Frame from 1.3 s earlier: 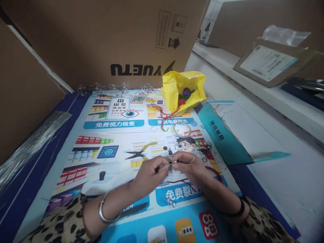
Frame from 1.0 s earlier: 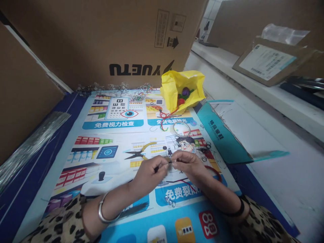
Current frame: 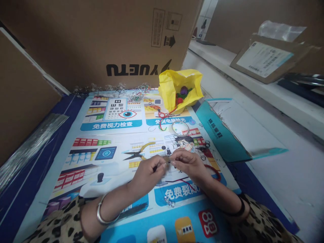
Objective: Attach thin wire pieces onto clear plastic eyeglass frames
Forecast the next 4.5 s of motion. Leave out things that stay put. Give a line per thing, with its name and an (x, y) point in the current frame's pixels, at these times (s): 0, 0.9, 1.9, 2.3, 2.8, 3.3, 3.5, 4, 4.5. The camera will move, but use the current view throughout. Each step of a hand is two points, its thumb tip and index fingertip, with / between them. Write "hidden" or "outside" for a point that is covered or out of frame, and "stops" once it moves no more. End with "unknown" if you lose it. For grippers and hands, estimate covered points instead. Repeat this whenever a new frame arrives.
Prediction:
clear plastic eyeglass frame: (168, 180) (167, 180) (167, 180) (168, 179) (166, 181) (171, 175) (166, 177) stops
left hand: (164, 166)/(165, 171) (163, 166)/(165, 170) (164, 164)/(164, 168) (165, 162)/(166, 168) (168, 166)/(171, 162) (165, 163)/(168, 165) (164, 161)/(164, 168) (165, 162)/(168, 164) (166, 163)/(168, 166)
right hand: (173, 163)/(171, 161) (173, 161)/(170, 160) (172, 160)/(167, 158) (171, 162)/(169, 158) (173, 163)/(170, 164) (174, 159)/(171, 162) (169, 164)/(166, 164) (193, 128)/(189, 131) (193, 130)/(187, 133)

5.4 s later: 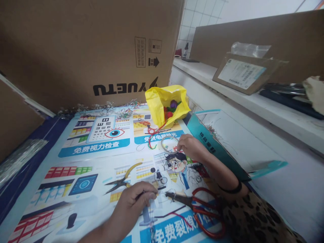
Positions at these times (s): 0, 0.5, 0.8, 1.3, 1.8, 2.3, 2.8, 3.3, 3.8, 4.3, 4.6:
small thin wire pieces: hidden hidden hidden hidden hidden hidden hidden (172, 149) (175, 141) (167, 145) (173, 145)
right hand: (183, 147)/(177, 151) (180, 149)/(175, 150) (177, 149)/(174, 151) (177, 151)/(175, 153) (178, 152)/(175, 154) (181, 147)/(175, 149) (178, 146)/(173, 147) (171, 149)/(172, 152) (173, 142)/(170, 142) (166, 146)/(164, 146) (171, 146)/(169, 145)

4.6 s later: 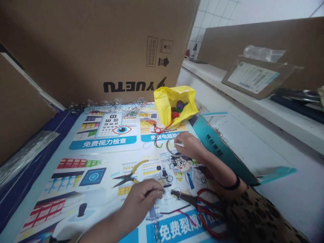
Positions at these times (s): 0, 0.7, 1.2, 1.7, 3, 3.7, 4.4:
small thin wire pieces: (179, 144) (174, 148) (172, 148) (174, 143) (178, 148) (184, 142) (184, 144)
right hand: (177, 145)/(175, 145) (172, 150)/(171, 152) (170, 150)/(171, 151) (173, 145)/(174, 146) (175, 151)/(174, 149) (182, 143)/(181, 145) (185, 145)/(181, 147)

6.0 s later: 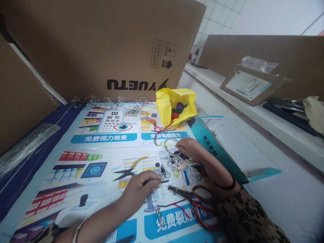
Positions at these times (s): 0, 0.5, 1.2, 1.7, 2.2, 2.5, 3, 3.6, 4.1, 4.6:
right hand: (180, 147)/(176, 148) (178, 147)/(176, 149) (180, 141)/(176, 142) (179, 141)/(175, 141) (179, 141)/(175, 140) (179, 142)/(175, 142) (178, 144)/(176, 145) (180, 146)/(180, 148) (179, 147)/(180, 149) (178, 146)/(177, 145)

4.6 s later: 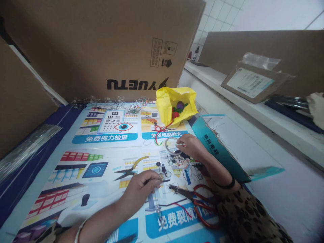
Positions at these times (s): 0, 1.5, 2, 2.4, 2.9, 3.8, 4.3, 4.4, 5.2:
right hand: (178, 145)/(177, 145) (178, 147)/(179, 147) (179, 146)/(180, 147) (180, 146)/(180, 148) (177, 144)/(174, 144) (183, 144)/(183, 146) (180, 145)/(179, 147) (180, 145)/(178, 146) (178, 144)/(171, 144)

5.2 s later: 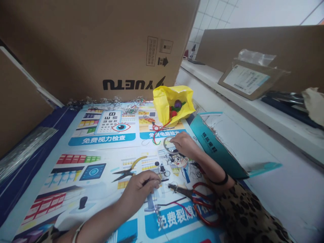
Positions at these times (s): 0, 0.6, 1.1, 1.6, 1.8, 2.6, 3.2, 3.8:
small thin wire pieces: (174, 142) (173, 146) (171, 147) (174, 147) (174, 147) (189, 137) (181, 143) (180, 145)
right hand: (176, 143)/(169, 143) (170, 147)/(167, 148) (166, 149)/(167, 150) (170, 148)/(170, 151) (170, 148)/(170, 150) (187, 139)/(187, 141) (179, 146)/(179, 146) (177, 145)/(180, 147)

